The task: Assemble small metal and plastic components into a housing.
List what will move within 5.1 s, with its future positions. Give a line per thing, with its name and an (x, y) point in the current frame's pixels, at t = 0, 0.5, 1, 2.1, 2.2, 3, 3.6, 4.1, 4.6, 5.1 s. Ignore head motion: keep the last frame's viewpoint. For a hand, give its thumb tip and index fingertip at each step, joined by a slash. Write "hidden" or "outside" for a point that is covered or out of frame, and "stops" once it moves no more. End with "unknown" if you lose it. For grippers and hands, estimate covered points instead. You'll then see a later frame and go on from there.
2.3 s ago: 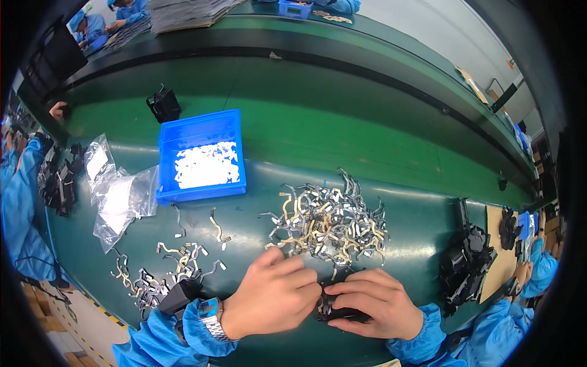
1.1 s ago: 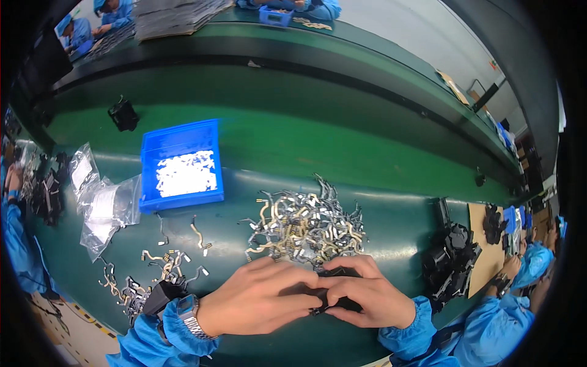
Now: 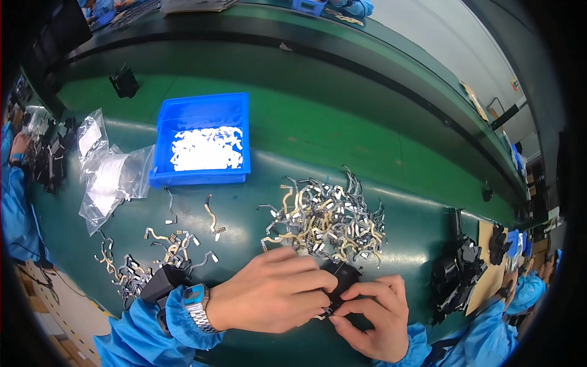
black plastic housing: (339, 286) (340, 283) (340, 280) (338, 277) (339, 277) (338, 278) (338, 274) stops
thin flex ribbon cable: (325, 315) (337, 312) (342, 309) (341, 307) (341, 307) (343, 318) (340, 310) (338, 314) (334, 314) (331, 311)
right hand: (335, 317)/(341, 309) (339, 316)/(344, 309) (344, 309)/(353, 306) (343, 309)/(350, 304) (342, 309)/(349, 304) (343, 305)/(357, 310) (343, 303)/(340, 300) (341, 310)/(343, 301) stops

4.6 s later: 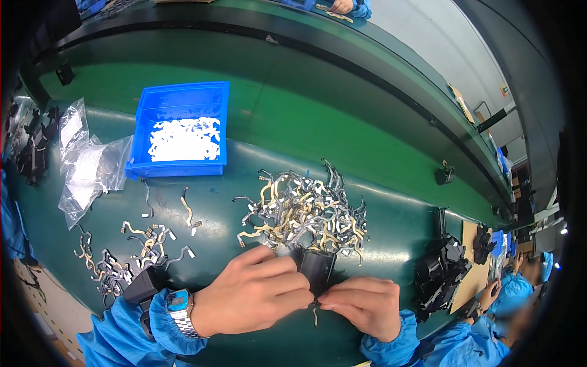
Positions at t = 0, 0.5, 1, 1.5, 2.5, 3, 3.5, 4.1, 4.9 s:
black plastic housing: (315, 272) (317, 271) (316, 270) (317, 271) (318, 272) (323, 267) (333, 309) (332, 303) (297, 38)
black plastic housing: (444, 174) (444, 174) (444, 174) (444, 174) (444, 174) (444, 174) (444, 174) (444, 174) (384, 227)
thin flex ribbon cable: (316, 313) (312, 310) (312, 310) (318, 311) (309, 307) (317, 293) (319, 287) (316, 274) hidden
left hand: (295, 305)/(305, 298) (300, 306)/(307, 297) (300, 307)/(305, 297) (304, 309)/(307, 297) (301, 309)/(307, 298) (305, 296)/(310, 285) (310, 302)/(309, 286) (309, 295)/(296, 291) (312, 280)/(300, 276)
right hand: (324, 307)/(322, 297) (323, 306)/(325, 296) (323, 305)/(324, 295) (321, 304)/(323, 295) (321, 303)/(326, 293) (333, 297)/(328, 290) (331, 290)/(338, 286) (334, 282)/(333, 283) (349, 103)/(348, 107)

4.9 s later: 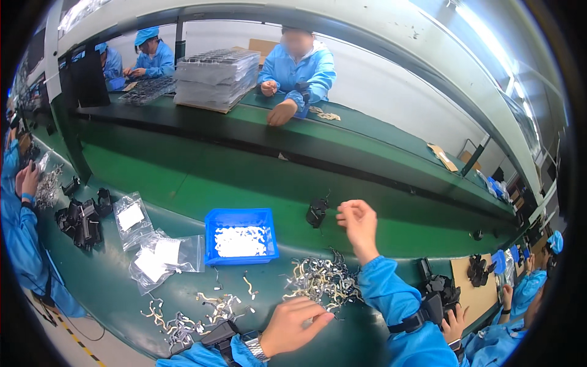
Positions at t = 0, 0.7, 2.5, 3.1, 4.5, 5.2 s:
black plastic housing: (369, 273) (340, 302) (332, 344) stops
left hand: (331, 316)/(323, 316) (319, 308)/(314, 312) (319, 314)/(323, 309) (321, 315)/(326, 309) (320, 317)/(330, 297) (315, 363)/(331, 337)
right hand: (343, 204)/(343, 205) (342, 313)/(347, 306) (326, 323)/(330, 304) (338, 312)/(347, 300) (336, 322)/(338, 319) (366, 322)/(369, 317)

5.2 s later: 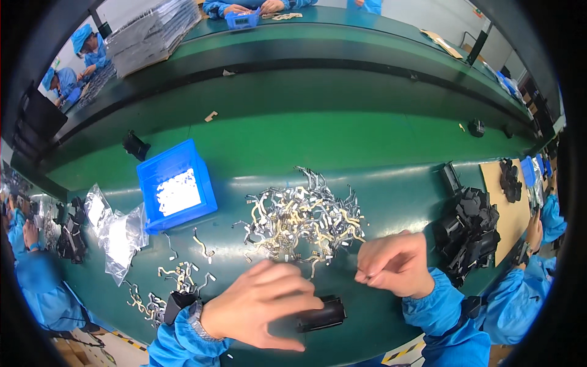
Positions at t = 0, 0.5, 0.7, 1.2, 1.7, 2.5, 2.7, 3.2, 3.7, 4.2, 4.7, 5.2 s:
black plastic housing: (321, 314) (328, 297) (330, 297) (332, 296) (330, 298) (326, 296) (321, 294) (330, 298) (332, 299) (330, 293) stops
thin flex ribbon cable: hidden (327, 320) (327, 322) (328, 319) (321, 316) (318, 310) (318, 307) (315, 302) (313, 295) (312, 301) stops
left hand: (303, 338)/(318, 305) (314, 321)/(327, 286) (312, 322)/(329, 284) (313, 322)/(332, 284) (315, 319)/(331, 284) (308, 318)/(326, 281) (300, 307)/(303, 294) (302, 299)/(302, 296) (298, 295)/(291, 294) (297, 288)/(290, 290) (296, 293)/(291, 292) (295, 283)/(294, 280)
right hand: (364, 284)/(367, 276) (356, 325)/(344, 323) (359, 326)/(341, 325) (361, 322)/(345, 321) (342, 326)/(331, 326) (334, 319)/(321, 315) (334, 318)/(322, 313) (324, 323)/(329, 299) (322, 314)/(328, 295) stops

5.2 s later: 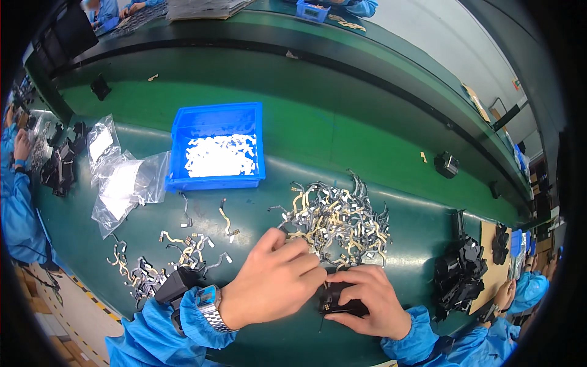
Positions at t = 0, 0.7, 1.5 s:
black plastic housing: (343, 300) (352, 288) (347, 283)
thin flex ribbon cable: (325, 306) (334, 311) (337, 310)
left hand: (310, 283)/(313, 280) (323, 309)/(329, 300) (325, 308)/(327, 300)
right hand: (329, 317)/(340, 299) (339, 319)/(345, 309) (339, 318)/(340, 312)

